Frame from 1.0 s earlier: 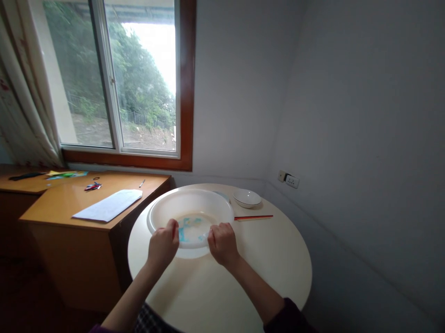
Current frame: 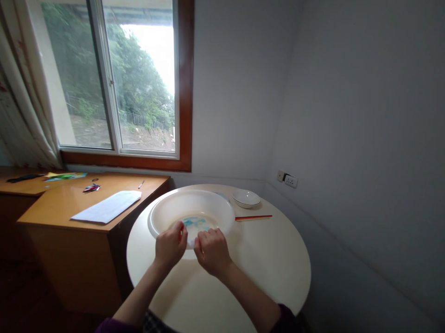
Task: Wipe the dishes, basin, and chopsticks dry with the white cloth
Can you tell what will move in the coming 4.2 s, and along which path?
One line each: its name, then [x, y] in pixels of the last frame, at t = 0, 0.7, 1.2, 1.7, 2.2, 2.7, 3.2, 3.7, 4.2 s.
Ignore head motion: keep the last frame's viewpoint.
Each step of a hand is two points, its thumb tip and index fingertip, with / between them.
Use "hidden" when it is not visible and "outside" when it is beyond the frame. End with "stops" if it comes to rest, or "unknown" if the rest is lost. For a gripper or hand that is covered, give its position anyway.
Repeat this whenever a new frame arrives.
white cloth: hidden hidden hidden hidden hidden hidden [221, 226] [206, 222] [211, 201]
left hand: [183, 229]/[184, 233] [184, 229]/[183, 236] [184, 231]/[187, 236] [172, 224]/[176, 227] [185, 229]/[186, 236] [199, 252]/[194, 241] [192, 243]/[186, 245] [189, 229]/[177, 240] [178, 231]/[173, 243]
right hand: [199, 238]/[200, 245] [199, 243]/[200, 249] [200, 241]/[199, 246] [217, 234]/[215, 241] [201, 248]/[199, 247] [213, 241]/[210, 243] [232, 237]/[221, 224] [201, 243]/[201, 222] [203, 218]/[204, 198]

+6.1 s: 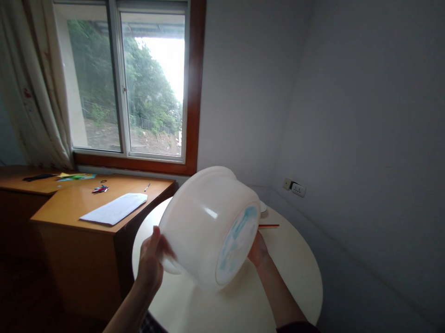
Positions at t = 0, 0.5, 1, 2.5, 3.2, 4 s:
translucent white plastic basin: hidden hidden [214, 204] [209, 202] [204, 204] [200, 207]
white cloth: hidden hidden hidden [196, 256] [198, 249] [220, 217]
right hand: [249, 220]/[231, 221] [232, 232]/[226, 228] [223, 247]/[213, 237] [199, 282]/[190, 251] [203, 254]/[189, 248] [218, 228]/[218, 220]

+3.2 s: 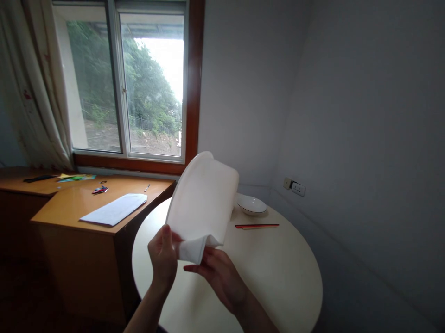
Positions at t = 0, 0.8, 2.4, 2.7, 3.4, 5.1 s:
translucent white plastic basin: [203, 203] [200, 206] [207, 225] [200, 215] [191, 219] [193, 233]
white cloth: [197, 248] [219, 216] [242, 183] [255, 207] [225, 226] [202, 219]
left hand: [166, 225]/[176, 243] [171, 227]/[181, 244] [164, 235]/[175, 259] [146, 228]/[160, 248] [147, 233]/[157, 242] [152, 242]/[158, 252]
right hand: [202, 253]/[189, 247] [217, 227]/[217, 219] [246, 183]/[235, 186] [252, 199]/[242, 201] [223, 234]/[221, 216] [201, 228]/[198, 212]

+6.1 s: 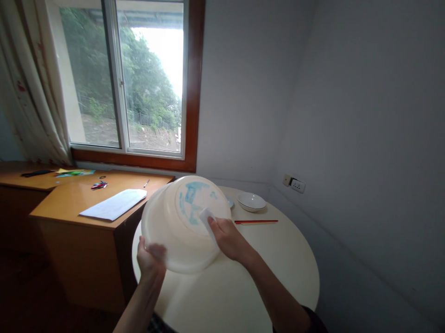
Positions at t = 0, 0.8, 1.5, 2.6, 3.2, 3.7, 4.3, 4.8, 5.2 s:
translucent white plastic basin: hidden [177, 180] [180, 188] stops
white cloth: [208, 222] [226, 241] [223, 242] hidden [226, 240] [230, 241] [232, 244] [244, 237] [234, 233]
blue-grey patterned plate: hidden [220, 202] [220, 202] [220, 202] [220, 202] [220, 202] [217, 206] [221, 218] [228, 232]
right hand: [207, 217]/[202, 227] [226, 236]/[223, 236] [226, 240]/[222, 241] unknown

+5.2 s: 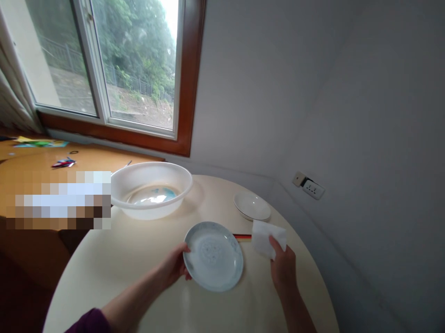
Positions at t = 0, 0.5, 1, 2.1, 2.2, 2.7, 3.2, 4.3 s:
white cloth: [221, 263] [208, 251] [201, 265] [208, 245] [217, 245] [210, 289] [213, 244] [218, 255]
blue-grey patterned plate: [213, 256] [212, 272] hidden [212, 273] [212, 274] [209, 271] hidden [200, 241]

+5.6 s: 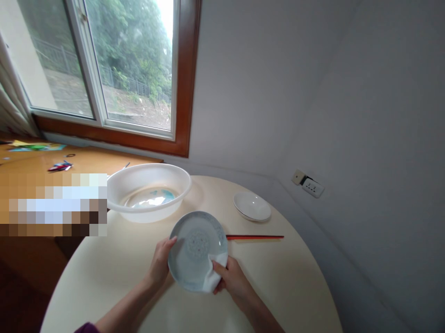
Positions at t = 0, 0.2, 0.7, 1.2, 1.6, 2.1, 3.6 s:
white cloth: [214, 272] [217, 264] [223, 262] [213, 261] [219, 259] [218, 263] [233, 258]
blue-grey patterned plate: [197, 251] [202, 244] [207, 243] [204, 237] [203, 239] [201, 243] [202, 259]
left hand: [179, 236]/[183, 245] [185, 238]/[188, 234] [188, 261]/[193, 251] [192, 256]/[191, 232] [188, 254]/[191, 232] [181, 258]/[184, 251] [185, 236]/[185, 238]
right hand: [209, 258]/[210, 262] [213, 252]/[212, 256] [219, 247]/[221, 253] [212, 249]/[211, 253] [216, 245]/[216, 253] [217, 244]/[218, 249] [233, 243]/[234, 233]

